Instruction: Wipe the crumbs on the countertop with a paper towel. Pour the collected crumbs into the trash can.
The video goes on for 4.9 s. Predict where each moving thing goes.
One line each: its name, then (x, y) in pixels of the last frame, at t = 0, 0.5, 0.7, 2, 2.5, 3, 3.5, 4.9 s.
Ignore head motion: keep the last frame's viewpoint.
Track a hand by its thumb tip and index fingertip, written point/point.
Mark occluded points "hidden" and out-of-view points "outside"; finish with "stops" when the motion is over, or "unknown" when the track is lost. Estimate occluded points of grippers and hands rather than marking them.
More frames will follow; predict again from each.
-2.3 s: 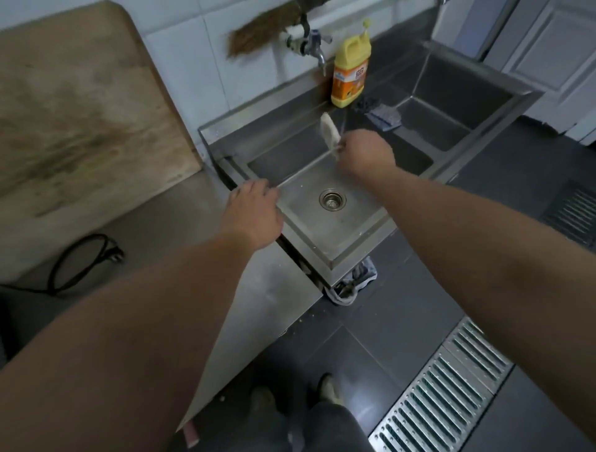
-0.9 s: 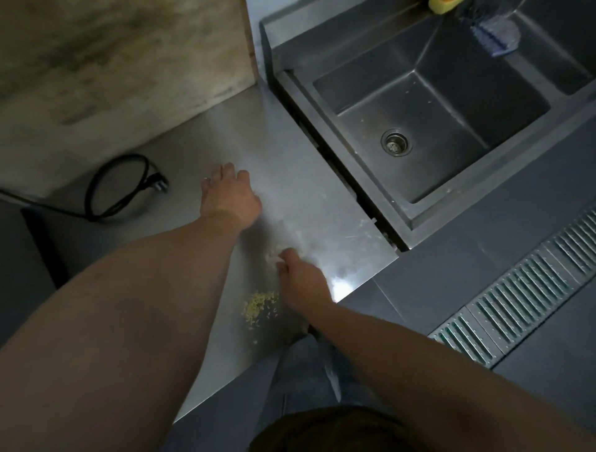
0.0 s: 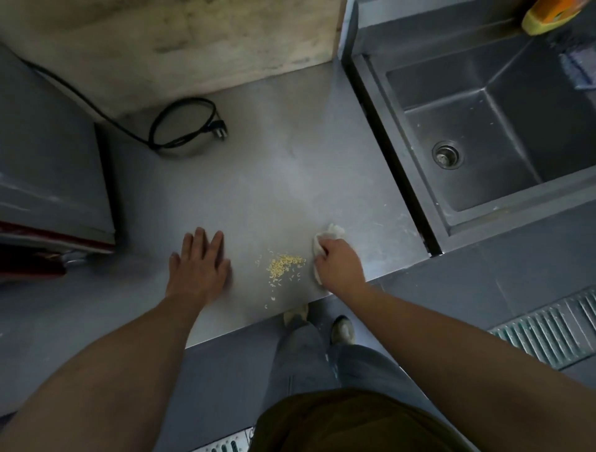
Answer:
crumpled white paper towel: (324, 240) (322, 219) (294, 211) (564, 315) (579, 356) (520, 323) (457, 279) (422, 280)
left hand: (225, 258)/(215, 232) (222, 263)/(211, 237) (223, 263)/(210, 237) (464, 254)/(467, 238) (519, 325)/(509, 308) (455, 278)/(442, 275) (416, 250)/(405, 238) (392, 245)/(400, 227)
right hand: (321, 253)/(317, 240) (337, 207)/(335, 196) (299, 217)/(291, 209) (584, 300)/(567, 295) (594, 353)/(580, 351) (529, 319)/(519, 320) (463, 279)/(457, 278) (428, 276)/(422, 273)

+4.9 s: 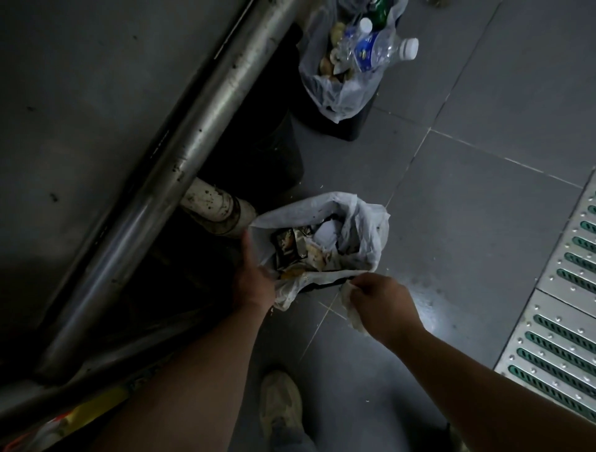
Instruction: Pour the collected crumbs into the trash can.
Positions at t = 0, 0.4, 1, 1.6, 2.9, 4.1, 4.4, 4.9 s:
crumpled white paper towel: (351, 306) (353, 305) (367, 286) (383, 275) (373, 306) hidden hidden hidden
small black trash can with white liner: (319, 246) (324, 248) (345, 245) (332, 255) (353, 287) (496, 390) hidden hidden
left hand: (262, 268)/(244, 227) (270, 265)/(249, 223) (289, 267)/(276, 217) (287, 284)/(264, 240) (296, 286)/(287, 240) (342, 383)/(343, 265) unknown
right hand: (356, 289)/(344, 287) (360, 290)/(347, 293) (375, 268)/(364, 269) (381, 256)/(372, 253) (375, 287)/(366, 289) unknown

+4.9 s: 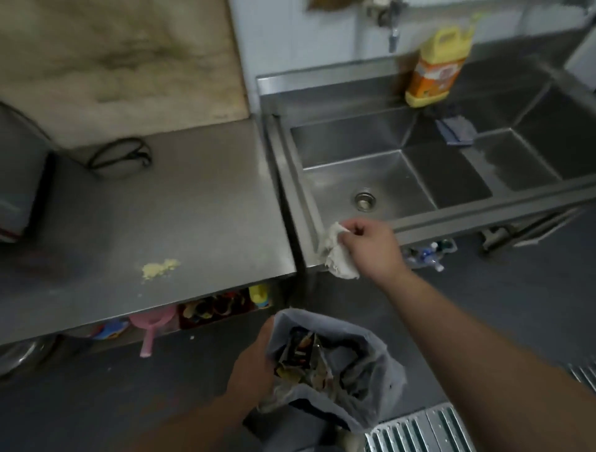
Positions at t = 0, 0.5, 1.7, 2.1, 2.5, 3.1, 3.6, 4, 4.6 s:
crumpled white paper towel: (337, 252) (187, 228) (145, 261) (132, 236) (130, 243) (126, 254) (146, 300) (139, 249) (109, 278)
small black trash can with white liner: (332, 371) (163, 350) (166, 324) (169, 323) (164, 324) (158, 323) (157, 329) (166, 325) (160, 333)
pile of yellow crumbs: (158, 268) (158, 268) (92, 292) (57, 301) (57, 301) (57, 301) hidden hidden hidden
left hand: (278, 349)/(277, 318) (110, 371)/(104, 329) (123, 362)/(104, 327) (125, 355)/(107, 321) (118, 356)/(104, 321) (115, 357)/(98, 320) (122, 357)/(108, 323) (124, 360)/(107, 325) (116, 366)/(101, 333)
right hand: (342, 238)/(336, 238) (190, 209)/(186, 208) (148, 280)/(136, 280) (134, 221)/(119, 221) (139, 253)/(128, 237) (137, 255)/(122, 245) (168, 308)/(147, 302) (146, 252)/(135, 242) (121, 280)/(107, 273)

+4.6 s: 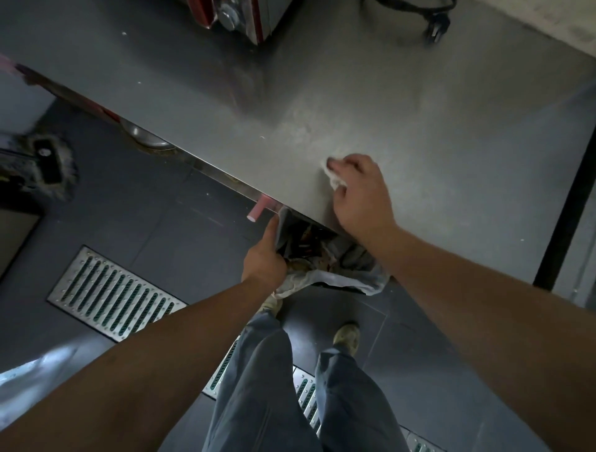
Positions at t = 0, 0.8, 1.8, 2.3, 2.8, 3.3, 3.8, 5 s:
crumpled white paper towel: (332, 174) (291, 94) (355, 276) outside outside outside (491, 400) (522, 412)
small black trash can with white liner: (326, 258) (286, 237) (325, 288) (446, 410) outside (506, 409) (473, 347) (502, 357)
left hand: (274, 256)/(276, 212) (235, 240)/(234, 197) (285, 272)/(299, 231) (400, 363)/(434, 336) (504, 439)/(534, 407) (482, 379)/(503, 358) (452, 323)/(471, 309) (485, 340)/(498, 322)
right hand: (344, 188)/(333, 165) (296, 101)/(288, 79) (367, 288)/(363, 269) outside outside outside (492, 407)/(494, 398) (525, 420)/(526, 409)

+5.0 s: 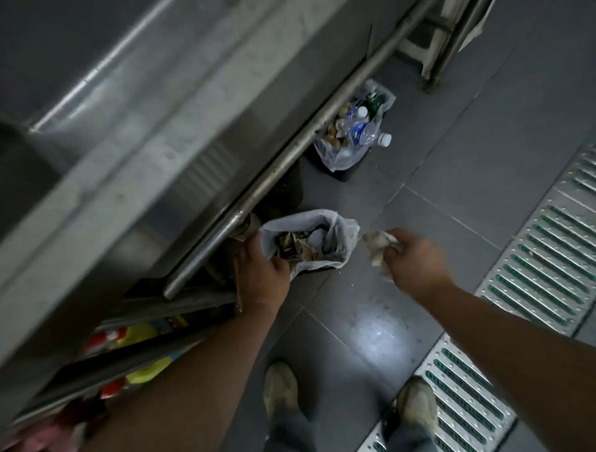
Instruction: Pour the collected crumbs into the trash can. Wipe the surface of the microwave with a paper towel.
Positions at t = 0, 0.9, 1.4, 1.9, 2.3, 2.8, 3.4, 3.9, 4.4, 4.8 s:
crumpled white paper towel: (381, 249) (188, 437) outside outside hidden hidden hidden hidden hidden hidden
small black trash can with white liner: (308, 242) (278, 258) (278, 258) (278, 258) (278, 258) hidden hidden hidden hidden hidden
left hand: (280, 261)/(259, 234) outside outside unknown
right hand: (393, 249)/(378, 241) outside/(270, 400) outside/(208, 380) unknown

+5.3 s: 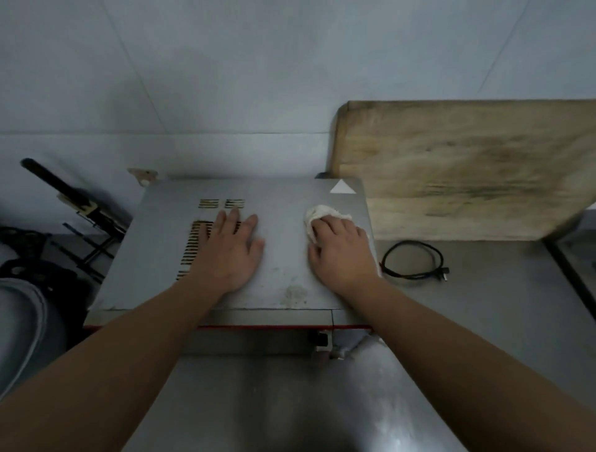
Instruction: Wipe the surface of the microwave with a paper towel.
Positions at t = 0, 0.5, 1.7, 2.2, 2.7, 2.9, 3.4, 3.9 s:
crumpled white paper towel: (323, 217) (310, 223) (307, 244) (323, 214) (309, 191) (304, 195) (301, 202) (299, 207)
left hand: (259, 235)/(254, 214) (262, 236)/(259, 206) (253, 245)/(259, 211) (275, 209)/(280, 219) (279, 174)/(308, 203) (293, 180)/(309, 189) (278, 178)/(307, 199) (293, 191)/(305, 195)
right hand: (313, 243)/(317, 230) (287, 257)/(304, 226) (326, 223)/(315, 222) (325, 203)/(330, 174) (307, 189)/(321, 155) (308, 191)/(318, 162) (307, 193)/(314, 166) (304, 203)/(307, 178)

